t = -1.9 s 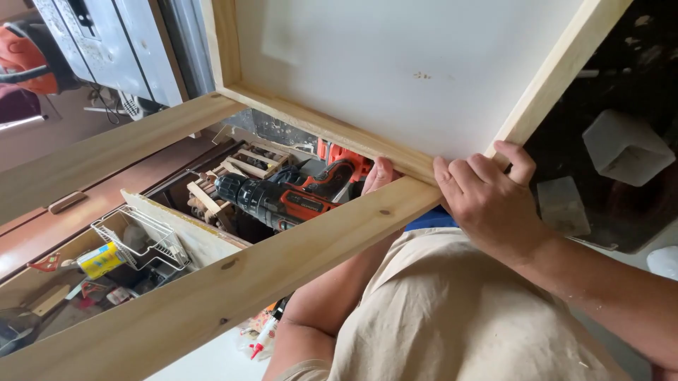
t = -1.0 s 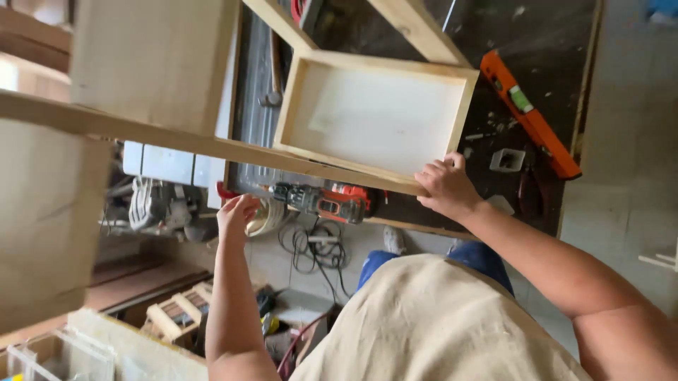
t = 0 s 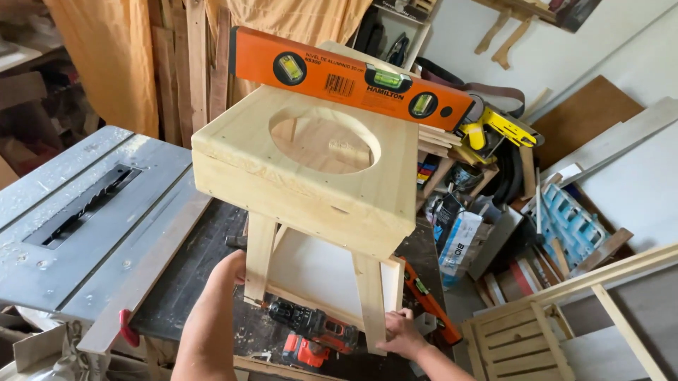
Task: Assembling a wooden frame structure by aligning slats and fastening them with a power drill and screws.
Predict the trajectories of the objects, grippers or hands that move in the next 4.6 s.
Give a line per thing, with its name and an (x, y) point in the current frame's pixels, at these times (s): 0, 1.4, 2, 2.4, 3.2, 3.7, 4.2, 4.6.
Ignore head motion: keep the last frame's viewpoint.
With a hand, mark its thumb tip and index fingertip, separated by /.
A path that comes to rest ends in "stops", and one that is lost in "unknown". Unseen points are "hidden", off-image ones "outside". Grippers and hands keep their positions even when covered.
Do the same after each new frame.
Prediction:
orange and black cordless drill: (315, 330) (315, 330) (301, 353) outside outside outside outside outside
wooden tray with white bottom: (323, 275) (318, 280) (329, 294) (339, 296) (349, 305) (352, 305) (353, 302) (355, 300)
left hand: (278, 222)/(270, 232) (244, 353)/(240, 339) (315, 376)/(296, 368) outside outside outside outside outside
right hand: (375, 342)/(374, 334) (374, 356)/(378, 342) (376, 355)/(379, 346) (374, 354)/(378, 345) (375, 358)/(376, 353) (376, 358)/(375, 349) stops

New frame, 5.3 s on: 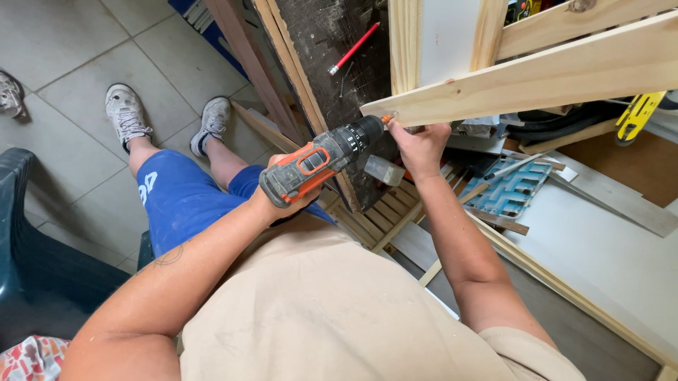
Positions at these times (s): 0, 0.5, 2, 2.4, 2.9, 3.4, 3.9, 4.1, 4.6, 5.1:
wooden tray with white bottom: (447, 42) (447, 43) (448, 39) (450, 41) (451, 40) (451, 43) (453, 39) (452, 33) (454, 30) (454, 24)
left hand: (324, 177)/(321, 176) (325, 174)/(325, 170) (329, 177)/(330, 171) (332, 179)/(334, 173) (337, 180)/(339, 173) (339, 181)/(340, 173) (340, 185)/(342, 175) (337, 183)/(339, 172) stops
right hand: (391, 120)/(401, 106) (392, 120)/(401, 103) (392, 118)/(400, 105) (395, 117)/(402, 104) (396, 117)/(403, 104) (397, 117)/(406, 106) (397, 113)/(405, 108) (394, 115)/(400, 112) (406, 130)/(418, 100) (426, 80)/(435, 100)

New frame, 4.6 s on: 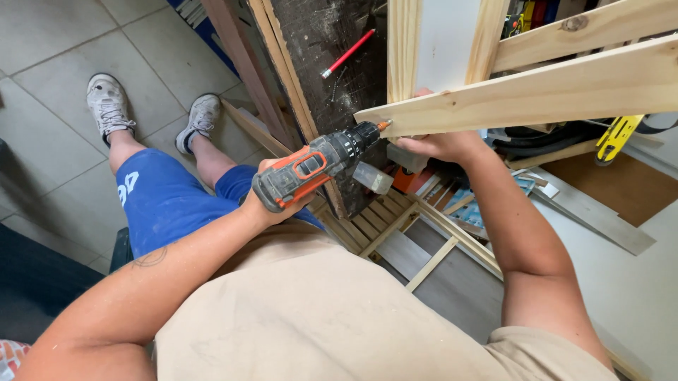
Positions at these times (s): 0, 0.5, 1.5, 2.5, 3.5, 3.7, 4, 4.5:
orange and black cordless drill: (310, 168) (312, 170) (319, 169) (328, 174) (294, 158) (296, 158) (301, 158) (303, 156)
wooden tray with white bottom: (445, 44) (446, 38) (451, 40) (495, 44) (502, 69) (499, 69) (496, 68) (491, 66)
left hand: (319, 188)/(321, 177) (319, 189)/(320, 177) (327, 190)/(325, 173) (347, 203)/(340, 211) (304, 187)/(308, 176) (307, 187)/(309, 174) (311, 189)/(313, 177) (315, 189)/(316, 178)
right hand: (393, 141)/(407, 112) (416, 92)/(424, 113) (419, 89)/(423, 111) (398, 147)/(409, 118) (386, 140)/(399, 115) (386, 140)/(397, 114) (385, 140)/(396, 114) (381, 137)/(392, 114)

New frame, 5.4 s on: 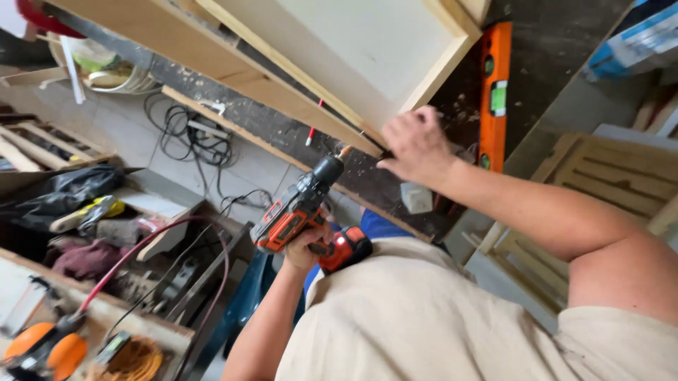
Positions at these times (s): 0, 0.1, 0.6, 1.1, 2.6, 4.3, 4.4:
orange and black cordless drill: (301, 212) (298, 212) (299, 212) (299, 213) (216, 132) (205, 122) (205, 122)
wooden tray with white bottom: (350, 51) (352, 56) (352, 56) (352, 56) (339, 35) (337, 51) (337, 51)
wooden stand with slat legs: (207, 55) (207, 55) (211, 40) (254, 56) (291, 109) stops
left hand: (318, 230)/(324, 211) (316, 233)/(321, 212) (318, 230)/(324, 218) (321, 230)/(325, 222) (247, 117)/(222, 108) (344, 218)/(339, 209) (352, 220)/(348, 212)
right hand: (380, 168)/(390, 140) (373, 163)/(385, 135) (308, 146)/(312, 138) (317, 144)/(324, 135) (401, 137)/(392, 145) (582, 93)/(584, 112) (528, 110)/(521, 114)

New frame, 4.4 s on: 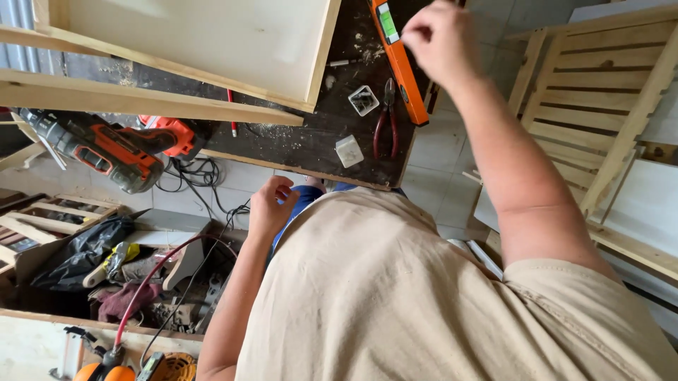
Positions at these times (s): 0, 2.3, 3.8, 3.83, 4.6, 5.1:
orange spirit level: (394, 44) hidden (381, 0) (381, 0) (381, 0) hidden
left hand: (295, 192)/(291, 186) (300, 192)/(295, 183) (244, 239)/(239, 232) (242, 240)/(236, 233) (240, 216)/(233, 208) (275, 291)/(275, 288)

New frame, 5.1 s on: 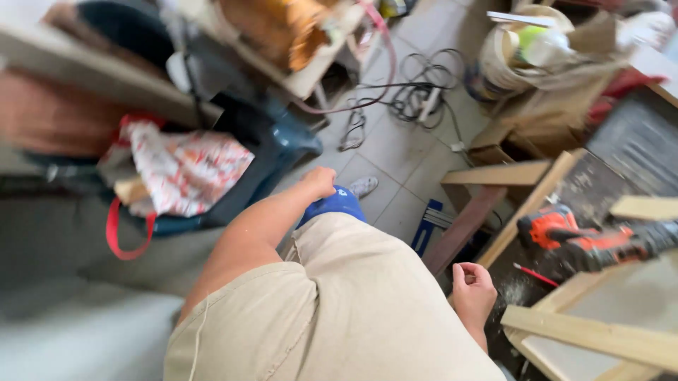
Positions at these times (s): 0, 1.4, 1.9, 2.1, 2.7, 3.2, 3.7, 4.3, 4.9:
patterned tote bag with red handles: (185, 169) (155, 168) (206, 170) (201, 171) (137, 173) (111, 169) (116, 172) (71, 155) (146, 154)
yellow cordless drill: hidden (167, 183) (208, 182) (200, 180) (174, 175) (149, 171) (159, 177) (34, 158) (174, 137)
left hand: (332, 189)/(332, 187) (194, 185)/(202, 183) (217, 186)/(217, 191) (212, 182)/(212, 187) (207, 171)/(207, 174) (171, 164)/(170, 173) (176, 188)/(172, 185) (68, 178)/(50, 179) (188, 151)/(185, 130)
right hand: (458, 269)/(457, 271) (186, 183)/(193, 176) (161, 176)/(167, 172) (165, 173)/(170, 171) (171, 173)/(171, 170) (143, 159)/(138, 157) (143, 168)/(138, 162) (103, 161)/(93, 133) (145, 131)/(152, 113)

